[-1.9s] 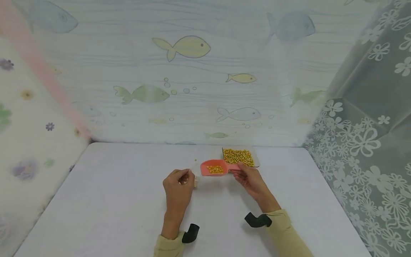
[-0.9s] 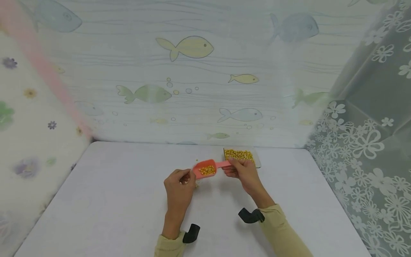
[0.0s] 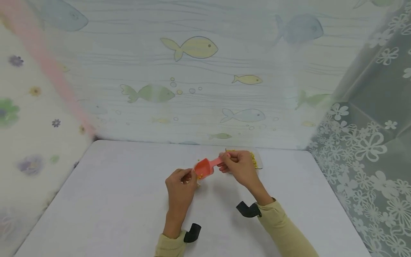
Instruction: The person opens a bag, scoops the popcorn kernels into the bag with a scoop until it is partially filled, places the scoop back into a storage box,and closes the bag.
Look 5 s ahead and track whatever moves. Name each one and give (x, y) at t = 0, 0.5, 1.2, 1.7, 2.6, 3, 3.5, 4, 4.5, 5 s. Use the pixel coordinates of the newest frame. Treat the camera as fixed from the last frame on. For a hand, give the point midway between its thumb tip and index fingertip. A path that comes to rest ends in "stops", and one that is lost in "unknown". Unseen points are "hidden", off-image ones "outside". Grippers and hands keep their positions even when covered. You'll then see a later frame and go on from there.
pink plastic scoop: (206, 167) (206, 168) (218, 166) (236, 166) (250, 164) (257, 164) (257, 162) (249, 161) stops
right hand: (217, 157) (216, 160) (236, 161) (254, 165) (268, 164) (273, 164) (268, 162) (261, 157) (263, 159) (263, 162)

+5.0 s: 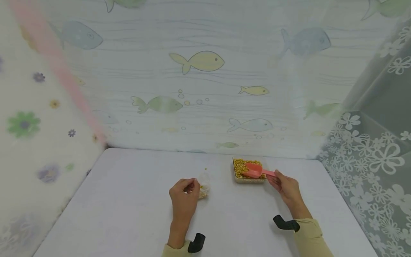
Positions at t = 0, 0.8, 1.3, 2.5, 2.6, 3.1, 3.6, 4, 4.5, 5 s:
pink plastic scoop: (257, 171) (259, 168) (258, 168) (241, 175) (238, 176) (225, 177) (220, 175) (218, 176) (215, 176) (215, 177)
right hand: (272, 171) (275, 172) (274, 172) (258, 176) (255, 176) (244, 175) (239, 172) (237, 169) (231, 166) (229, 167)

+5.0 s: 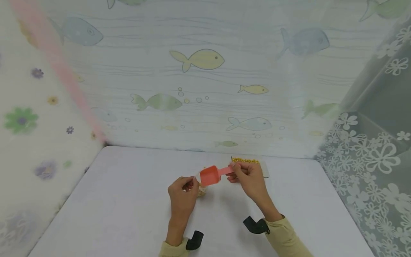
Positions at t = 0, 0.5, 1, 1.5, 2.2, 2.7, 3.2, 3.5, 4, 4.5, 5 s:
pink plastic scoop: (213, 175) (214, 176) (233, 172) (254, 169) (252, 170) (251, 170) (251, 170) (251, 169) (252, 168) (256, 168) (259, 165)
right hand: (228, 165) (233, 169) (253, 170) (273, 169) (265, 167) (265, 168) (266, 170) (266, 169) (268, 170) (273, 172) (276, 172)

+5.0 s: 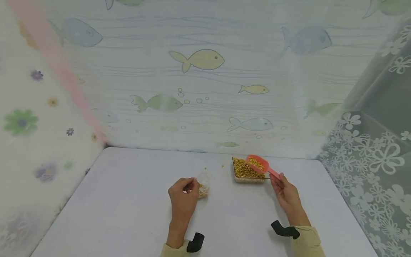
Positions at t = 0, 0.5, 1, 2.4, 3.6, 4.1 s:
pink plastic scoop: (260, 166) (261, 166) (257, 169) (222, 178) (215, 175) (213, 174)
right hand: (278, 173) (278, 174) (273, 175) (239, 175) (231, 164) (226, 162)

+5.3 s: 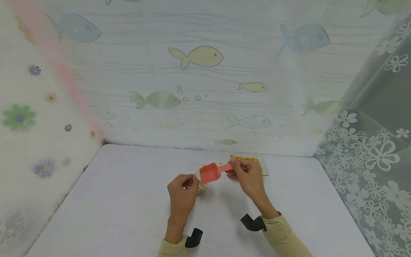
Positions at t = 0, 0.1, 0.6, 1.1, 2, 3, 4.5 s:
pink plastic scoop: (213, 172) (214, 172) (234, 167) (258, 165) (255, 168) (252, 168) (258, 163)
right hand: (228, 162) (230, 161) (255, 161) (275, 162) (269, 164) (266, 168) (276, 170)

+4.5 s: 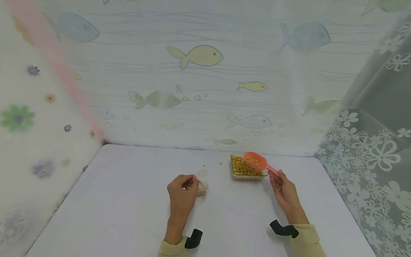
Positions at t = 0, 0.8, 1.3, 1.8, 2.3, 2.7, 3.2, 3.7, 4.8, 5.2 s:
pink plastic scoop: (258, 163) (239, 174) (222, 176) (214, 176) (211, 175) (208, 173) (207, 172) (211, 170) (261, 164) (259, 165)
right hand: (276, 170) (257, 176) (241, 176) (232, 173) (229, 169) (222, 163) (216, 162) (220, 161) (273, 157) (268, 159)

